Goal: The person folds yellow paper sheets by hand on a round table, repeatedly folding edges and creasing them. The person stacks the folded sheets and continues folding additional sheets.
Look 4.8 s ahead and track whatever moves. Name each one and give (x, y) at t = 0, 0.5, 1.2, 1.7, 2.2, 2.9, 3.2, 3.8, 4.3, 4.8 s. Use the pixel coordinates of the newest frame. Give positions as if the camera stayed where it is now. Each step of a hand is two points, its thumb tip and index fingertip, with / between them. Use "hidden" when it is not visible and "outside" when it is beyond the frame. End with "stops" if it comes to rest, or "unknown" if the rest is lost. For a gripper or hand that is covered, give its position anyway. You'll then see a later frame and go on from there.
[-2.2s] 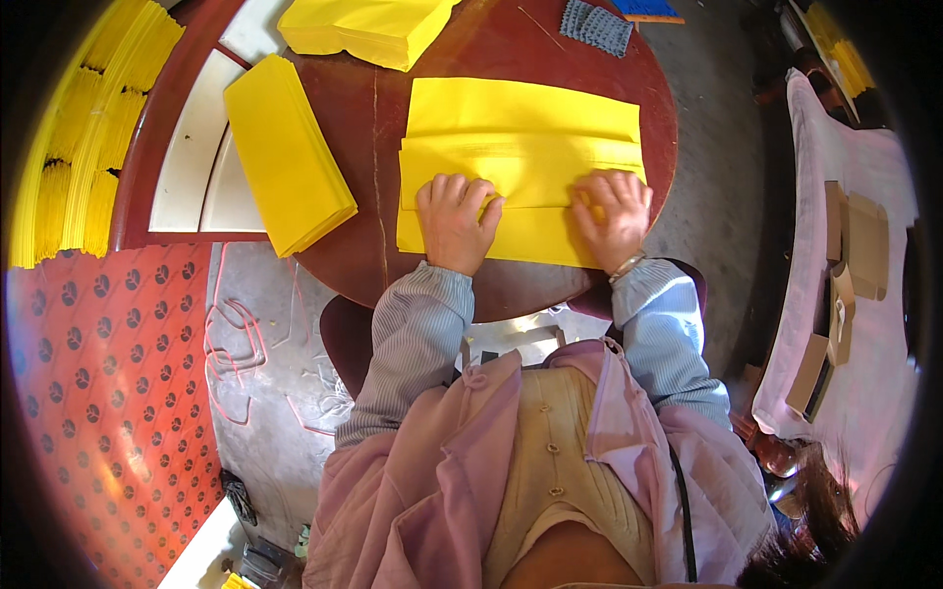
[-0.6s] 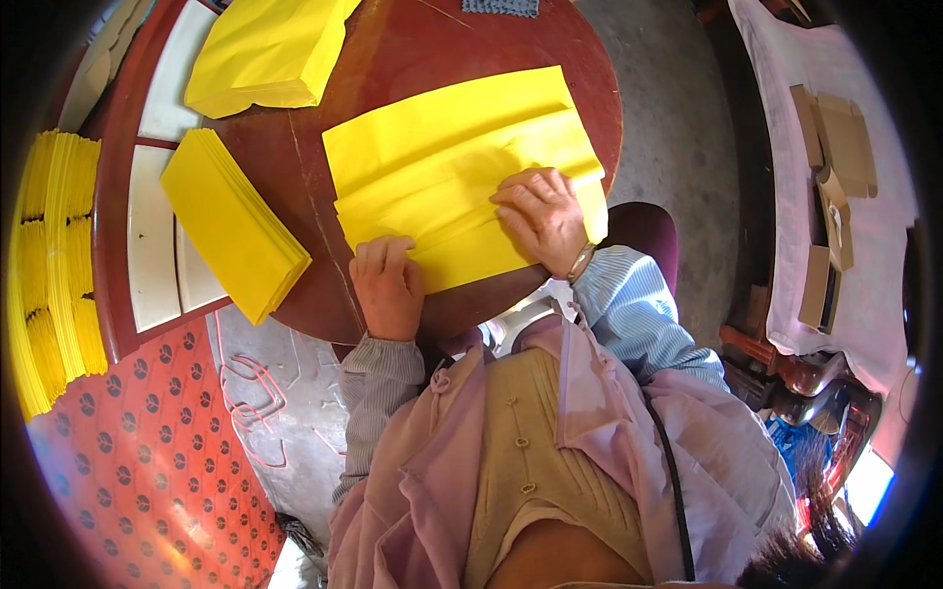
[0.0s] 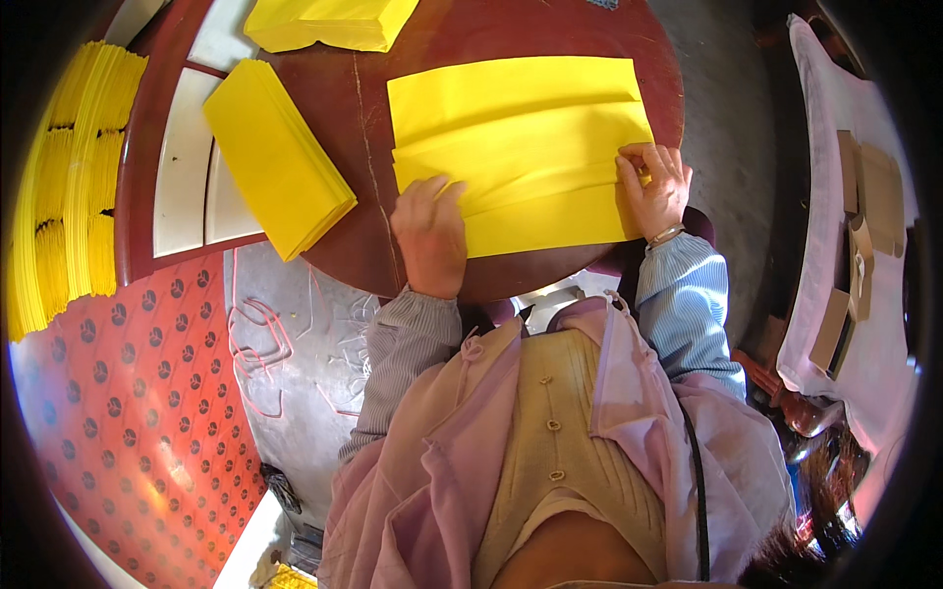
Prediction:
left hand: (458, 208)/(459, 189) (468, 225)/(474, 202) (465, 194)/(455, 190) (476, 207)/(488, 189) (474, 208)/(473, 187) (451, 186)/(443, 189) (456, 187)/(454, 179) (441, 190)/(434, 182) (471, 189)/(492, 173) (465, 184)/(456, 190)
right hand: (625, 161)/(626, 153) (505, 197)/(497, 183) (619, 167)/(617, 157) (534, 194)/(527, 180) (583, 182)/(582, 166) (623, 173)/(623, 166) (625, 174)/(629, 171) (632, 175)/(637, 172) (559, 185)/(553, 176) (596, 177)/(598, 172)

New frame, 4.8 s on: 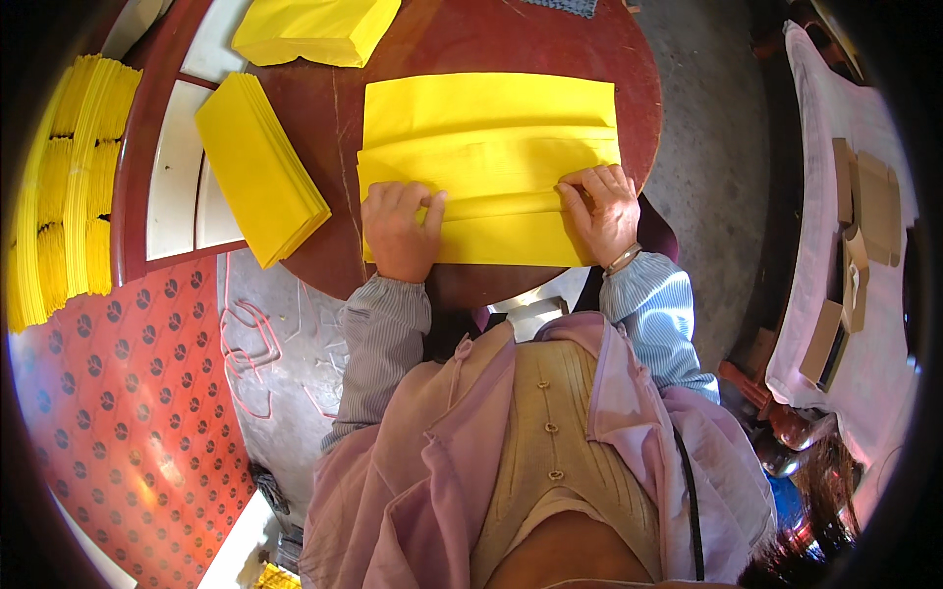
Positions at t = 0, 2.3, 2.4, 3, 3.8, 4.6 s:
left hand: (435, 197)/(425, 203) (480, 175)/(449, 126) (479, 175)/(450, 127) (495, 180)/(453, 127) (460, 174)/(425, 126) (422, 243)/(422, 220)
right hand: (566, 188)/(569, 184) (563, 165)/(562, 158) (559, 165)/(557, 158) (505, 172)/(503, 139) (550, 165)/(567, 123) (569, 122)/(565, 104)

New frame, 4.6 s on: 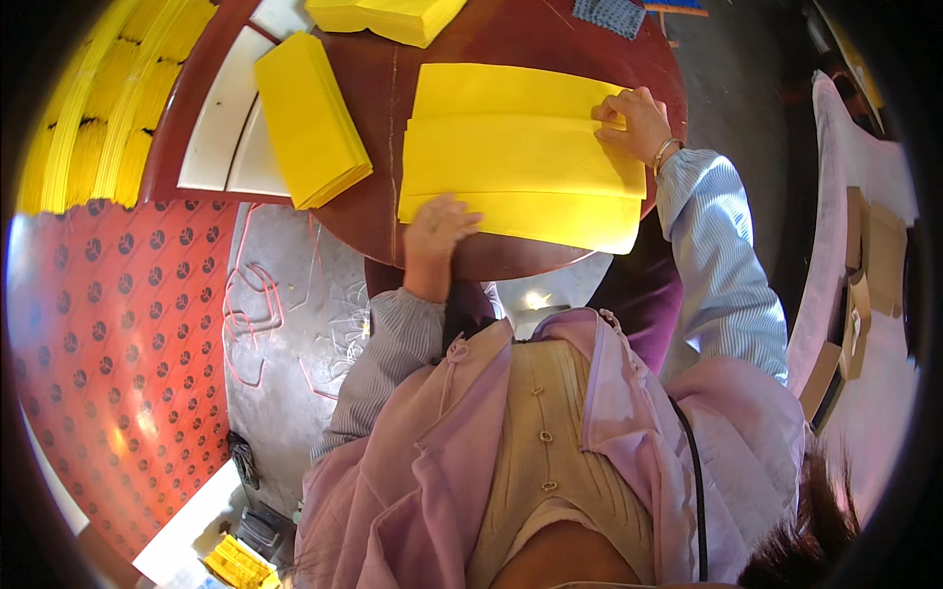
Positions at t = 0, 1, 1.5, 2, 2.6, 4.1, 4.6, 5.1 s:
folded yellow paper bundle: (523, 156) (527, 158) (521, 159) (517, 169) (507, 141) (318, 114) (311, 115) (304, 117)
flat yellow paper sheets: (519, 93) (519, 93) (490, 87) (533, 132) stops
left hand: (453, 214)/(455, 196) (504, 181)/(509, 170) (501, 181)/(504, 173) (495, 185)/(500, 172) (486, 148)/(482, 125) (293, 97)/(281, 98) (295, 147)/(274, 132) (310, 173)/(281, 159)
right hand: (602, 130)/(600, 113) (614, 131)/(608, 122) (529, 108)/(537, 97) (530, 124)/(527, 98) (560, 144)/(535, 113) (331, 89)/(338, 93) (333, 91)/(343, 93) (341, 117)/(357, 101)

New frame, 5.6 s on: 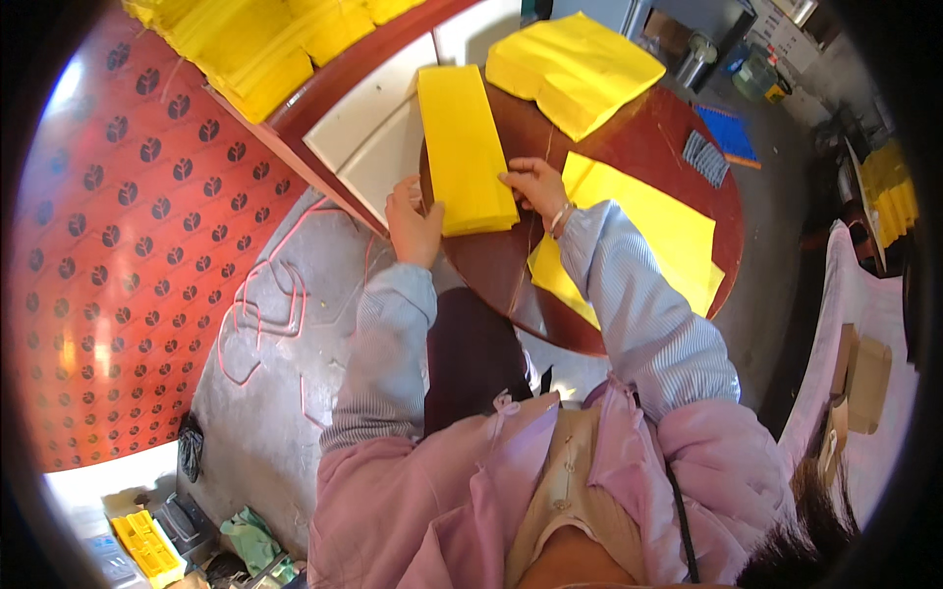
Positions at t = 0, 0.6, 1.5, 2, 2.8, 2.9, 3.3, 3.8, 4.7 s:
folded yellow paper bundle: (464, 147) (483, 137) stops
flat yellow paper sheets: (641, 243) (627, 248) (628, 252) (606, 255) (599, 253) (596, 253) (592, 253) (590, 256) (585, 248)
left hand: (434, 204)/(420, 181) (385, 494)/(330, 445) (576, 270)/(582, 265) (572, 176)/(558, 155) (539, 163)/(527, 153) (535, 160)/(523, 148) (538, 157)/(524, 143) (540, 158)/(526, 140) (538, 140)/(525, 119)
right hand: (500, 175)/(509, 166) (593, 307)/(587, 300) (675, 337)/(690, 330) (706, 276)/(711, 271) (704, 232)/(713, 223) (702, 230)/(712, 220) (706, 229)/(716, 221) (708, 230)/(714, 222) (712, 226)/(715, 216)

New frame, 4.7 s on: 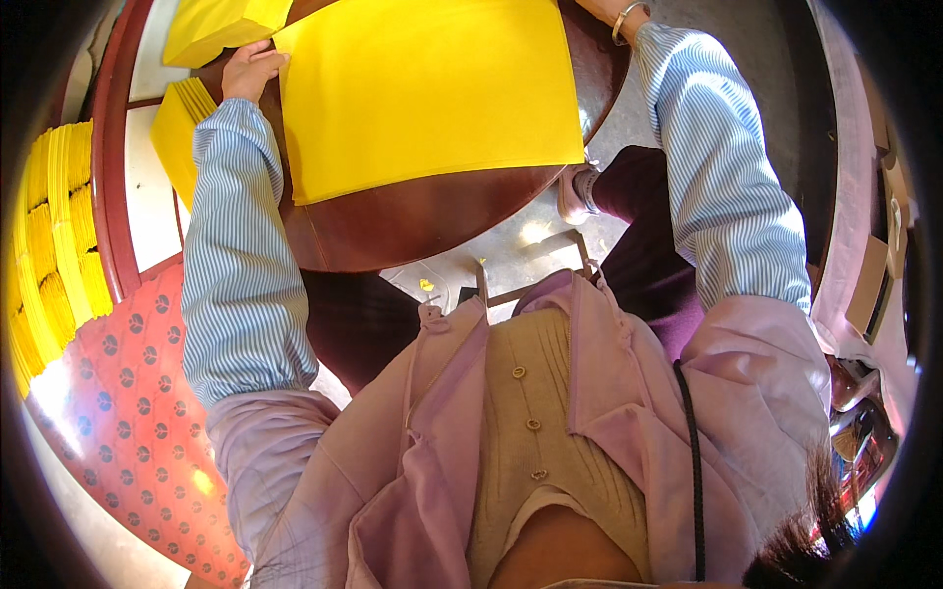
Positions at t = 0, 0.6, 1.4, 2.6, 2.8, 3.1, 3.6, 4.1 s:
flat yellow paper sheets: (430, 88) (428, 84) (429, 88) (437, 76) (430, 74) (419, 84) (409, 86) (406, 105)
left hand: (283, 53)/(266, 44) (285, 50)/(271, 41) (283, 49)/(269, 40) (364, 79)/(339, 50) (508, 167)/(500, 99) (475, 216)/(478, 143) (476, 212)/(473, 136) (461, 198)/(467, 142)
right hand: outside outside outside outside outside outside outside (524, 170)/(506, 155)

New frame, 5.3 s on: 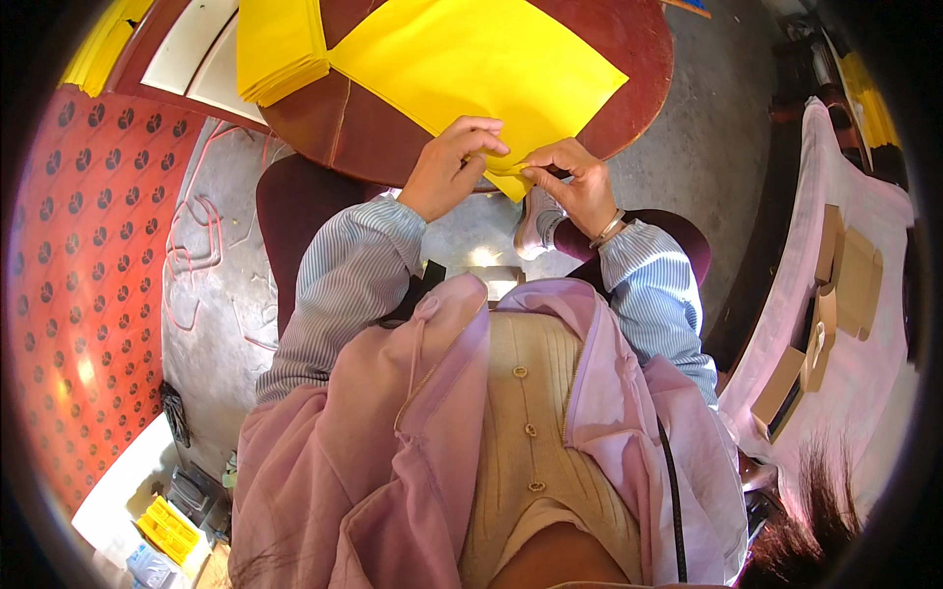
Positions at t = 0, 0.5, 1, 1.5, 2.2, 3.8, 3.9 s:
left hand: (483, 158)/(498, 149) (495, 157)/(492, 149) (498, 147)/(494, 140) (495, 159)/(495, 148) (489, 157)/(494, 147) (499, 147)/(494, 140) (499, 147)/(494, 140)

